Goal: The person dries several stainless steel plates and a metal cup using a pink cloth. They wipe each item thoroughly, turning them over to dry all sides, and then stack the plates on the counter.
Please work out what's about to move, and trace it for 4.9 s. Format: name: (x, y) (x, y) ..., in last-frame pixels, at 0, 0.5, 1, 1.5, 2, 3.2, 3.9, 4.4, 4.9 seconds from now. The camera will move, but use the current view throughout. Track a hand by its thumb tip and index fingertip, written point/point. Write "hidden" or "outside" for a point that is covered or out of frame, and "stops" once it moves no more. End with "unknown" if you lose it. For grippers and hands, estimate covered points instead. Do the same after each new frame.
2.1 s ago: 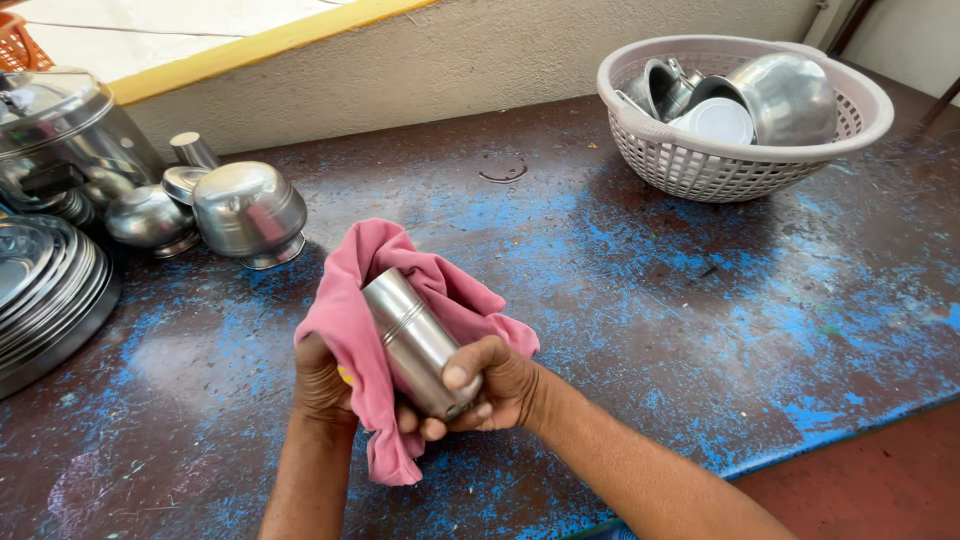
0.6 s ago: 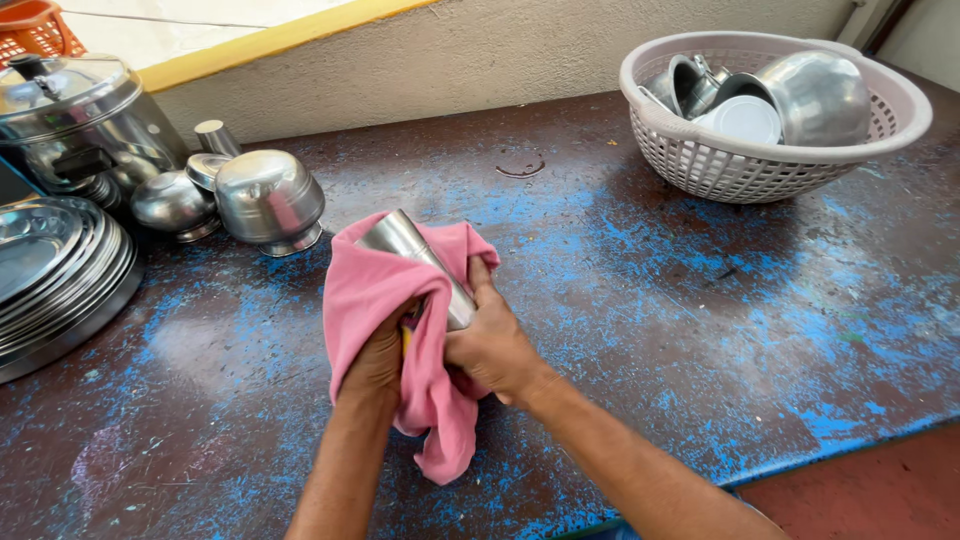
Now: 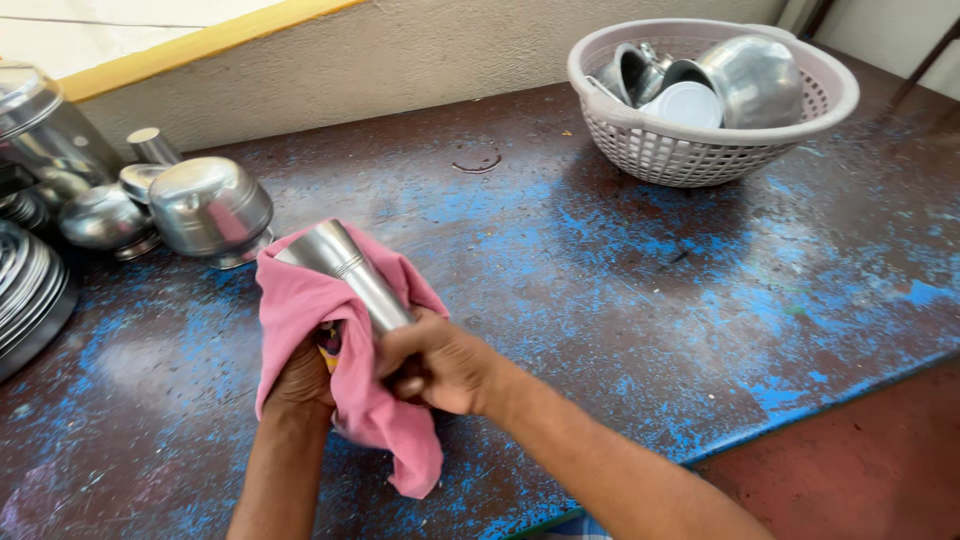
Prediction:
stainless steel cup: (354, 285) (320, 293) (326, 274) (424, 279) (409, 292) (434, 300) (440, 301) (419, 284) (319, 283)
pink cloth: (342, 337) (296, 354) (326, 363) (357, 368) (389, 388) (391, 401) (405, 425) (363, 368) (357, 385)
left hand: (345, 289)/(351, 268) (348, 288)/(356, 278) (348, 281)/(361, 273) (339, 293)/(357, 287) (378, 318)/(388, 306) (402, 363)/(403, 349) (390, 367)/(392, 358) (386, 344)/(393, 333) (320, 299)/(333, 281)
right hand: (386, 376)/(378, 300) (358, 397)/(356, 301) (363, 377)/(375, 275) (416, 239)/(418, 234) (422, 253)/(416, 229) (413, 268)/(400, 250) (429, 265)/(405, 241) (467, 240)/(457, 240) (352, 313)/(365, 293)

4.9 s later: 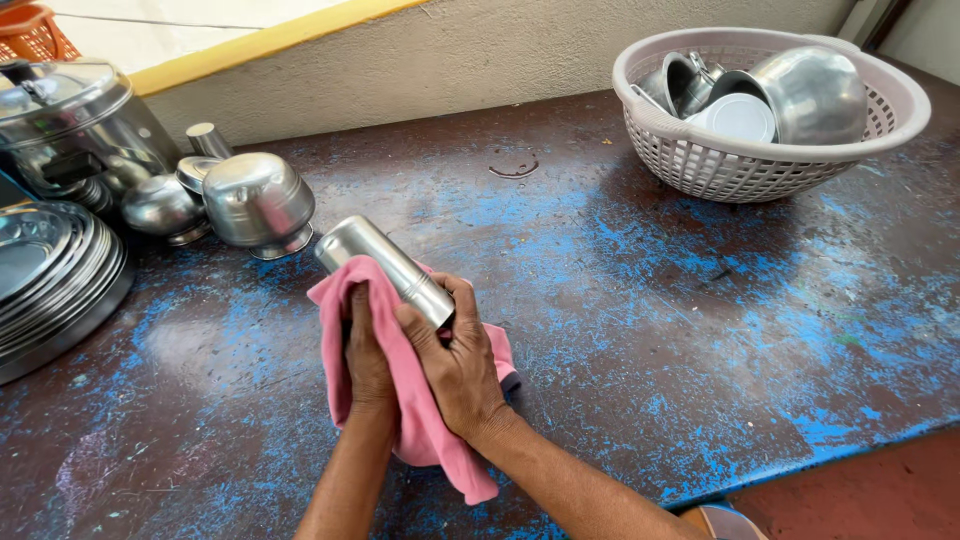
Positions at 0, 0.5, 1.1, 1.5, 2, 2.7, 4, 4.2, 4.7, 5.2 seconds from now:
stainless steel cup: (386, 273) (418, 311) (488, 311) (479, 315) (504, 231) (469, 231) (441, 273) (440, 260) stops
pink cloth: (408, 375) (378, 354) (409, 360) (440, 401) (433, 365) (445, 381) (445, 405) (436, 398) (439, 389) (440, 391)
left hand: (382, 289)/(394, 272) (350, 254)/(367, 239) (462, 335)/(450, 328) (464, 392)/(455, 370) (417, 285)/(423, 279) (433, 343)/(444, 313) (435, 325)/(462, 317) (400, 286)/(424, 277) (385, 306)/(399, 292) (365, 306)/(357, 320)
right hand: (415, 305)/(426, 287) (427, 287)/(399, 283) (472, 267)/(465, 275) (475, 292)/(454, 263) (554, 198)/(545, 196) (558, 217)/(470, 236) (519, 238)/(436, 255) (522, 231)/(445, 245) (542, 232)/(466, 245) (528, 229)/(480, 234)

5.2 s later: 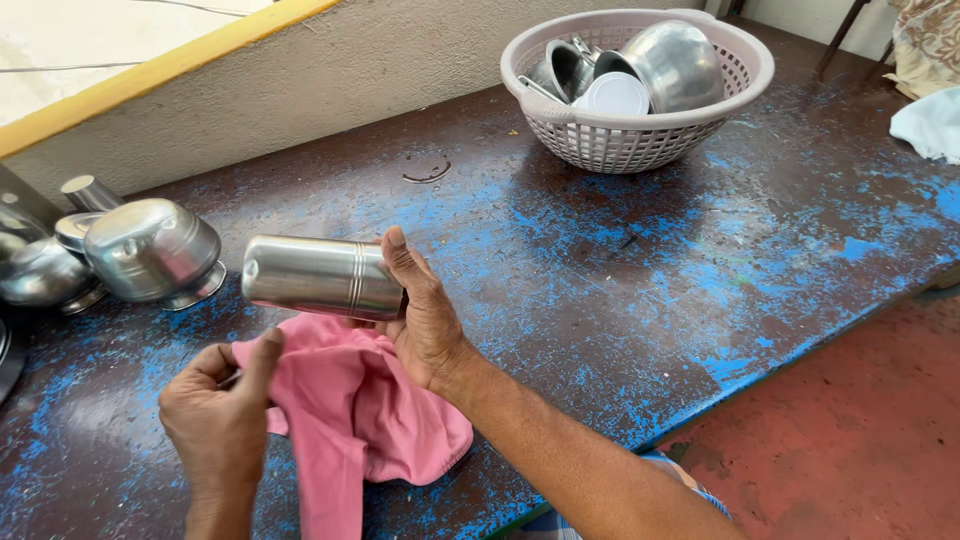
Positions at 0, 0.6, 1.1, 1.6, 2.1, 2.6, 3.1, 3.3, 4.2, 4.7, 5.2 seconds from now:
stainless steel cup: (324, 278) (243, 324) (142, 353) (211, 318) (228, 330) (250, 334) (275, 337) (302, 329) (275, 349) (273, 339) (271, 330)
pink cloth: (353, 413) (347, 429) (353, 401) (331, 424) (326, 435) (355, 410) (357, 385) (389, 384) (346, 353) (305, 358) (379, 370)
left hand: (261, 343)/(258, 359) (220, 342)/(225, 310) (88, 360)/(107, 322) (210, 312)/(220, 300) (242, 319)/(266, 306) (265, 312)/(283, 296) (281, 331)/(236, 304) (312, 330)/(274, 305) (242, 323)/(257, 319) (256, 308)/(281, 317) (199, 317)/(229, 314)
right hand: (402, 236)/(363, 249) (307, 311)/(310, 259) (362, 270)/(356, 274) (299, 345)/(278, 269) (287, 353)/(290, 308) (332, 330)/(339, 296) (364, 298)/(353, 283) (377, 275)/(355, 267) (325, 320)/(326, 286) (305, 347)/(301, 309) (398, 263)/(369, 281)

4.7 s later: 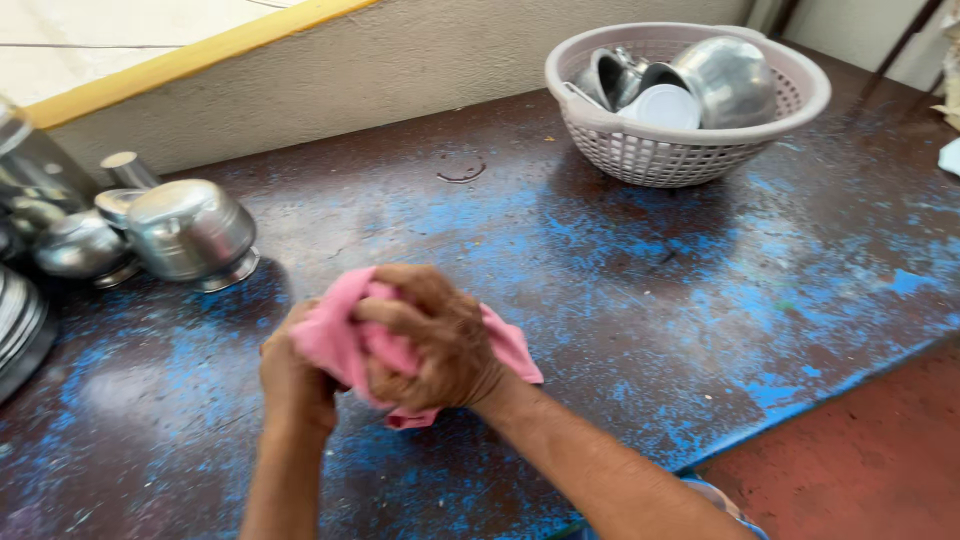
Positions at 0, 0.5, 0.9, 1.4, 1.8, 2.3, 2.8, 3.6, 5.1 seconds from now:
stainless steel cup: (331, 322) (330, 312) (299, 317) (317, 331) (321, 310) (337, 281) (324, 282) (324, 296) (354, 312)
pink cloth: (382, 342) (434, 360) (396, 379) (395, 438) (411, 419) (382, 422) (382, 398) (400, 418) (410, 408)
left hand: (315, 290)/(336, 301) (266, 294)/(292, 294) (256, 295)/(271, 294) (262, 277)/(282, 278) (272, 264)/(274, 254) (334, 279)/(341, 266) (324, 289)/(339, 269) (330, 274)/(352, 265) (339, 280)/(336, 271)
right hand: (373, 332)/(371, 294) (451, 257)/(421, 273) (392, 273)/(360, 298) (341, 416)/(332, 395) (337, 368)/(335, 340) (337, 352)/(332, 325) (346, 330)/(341, 329) (354, 359)/(350, 332) (356, 456)/(358, 435)

